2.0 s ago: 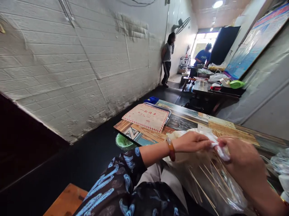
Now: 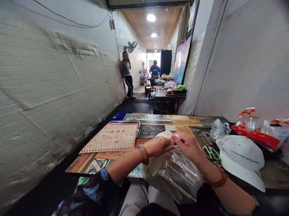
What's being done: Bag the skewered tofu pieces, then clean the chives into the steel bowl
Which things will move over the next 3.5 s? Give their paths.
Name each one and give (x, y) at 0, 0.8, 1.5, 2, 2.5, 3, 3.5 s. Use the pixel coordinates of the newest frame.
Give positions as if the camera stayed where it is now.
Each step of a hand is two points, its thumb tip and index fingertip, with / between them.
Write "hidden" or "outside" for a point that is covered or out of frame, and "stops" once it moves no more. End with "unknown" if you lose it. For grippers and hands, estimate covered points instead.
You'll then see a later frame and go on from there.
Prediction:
clear plastic bag of tofu skewers: (172, 168) (170, 167) (170, 166) (171, 166) (171, 165) (167, 163) (169, 160)
left hand: (174, 147)/(171, 150) (169, 147)/(168, 149) (165, 149)/(162, 152) (167, 148)/(169, 150) (169, 148)/(170, 151) (169, 145)/(170, 147) (160, 135)/(163, 133)
right hand: (172, 136)/(173, 145) (167, 145)/(168, 149) (167, 144)/(167, 151) (171, 151)/(168, 152) (174, 146)/(172, 146) (170, 144)/(174, 146) (177, 144)/(176, 146)

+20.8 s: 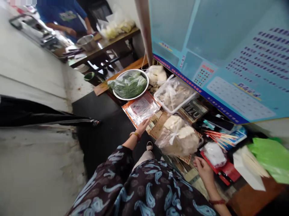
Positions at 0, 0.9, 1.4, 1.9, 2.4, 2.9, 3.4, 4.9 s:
bunch of green chives: (126, 87) (126, 87) (126, 87) (126, 87) (126, 87) (124, 84) (127, 87) (123, 81)
clear plastic bag of chives: (130, 84) (130, 84) (130, 84) (128, 87) (128, 86) (128, 83) (125, 82) (119, 84)
left hand: (149, 121)/(149, 121) (87, 138)/(95, 135) (72, 119)/(82, 118) (89, 83)/(94, 83) (111, 82)/(116, 78) (110, 86)/(113, 88) (120, 77)/(123, 76) (121, 75)/(124, 73)
right hand: (196, 160)/(194, 159) (118, 127)/(124, 126) (104, 109)/(109, 109) (115, 80)/(123, 76) (119, 86)/(122, 84) (115, 81)/(120, 83) (117, 81)/(118, 84) (128, 109)/(127, 112)

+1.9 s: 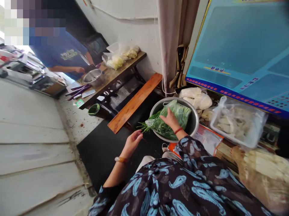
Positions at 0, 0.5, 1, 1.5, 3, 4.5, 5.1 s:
bunch of green chives: (160, 123) (160, 123) (162, 115) (163, 116) (157, 111) (156, 117) (154, 108)
left hand: (143, 135)/(143, 131) (157, 119)/(160, 113) (160, 127)/(163, 127) (162, 110)/(163, 107) (164, 107)/(164, 103) (165, 111)/(164, 100) (157, 95)/(157, 90)
right hand: (162, 117)/(168, 108) (168, 122)/(170, 118) (165, 118)/(167, 118) (170, 119)/(169, 121) (197, 153)/(197, 158) (167, 103)/(165, 105) (181, 108)/(181, 110)

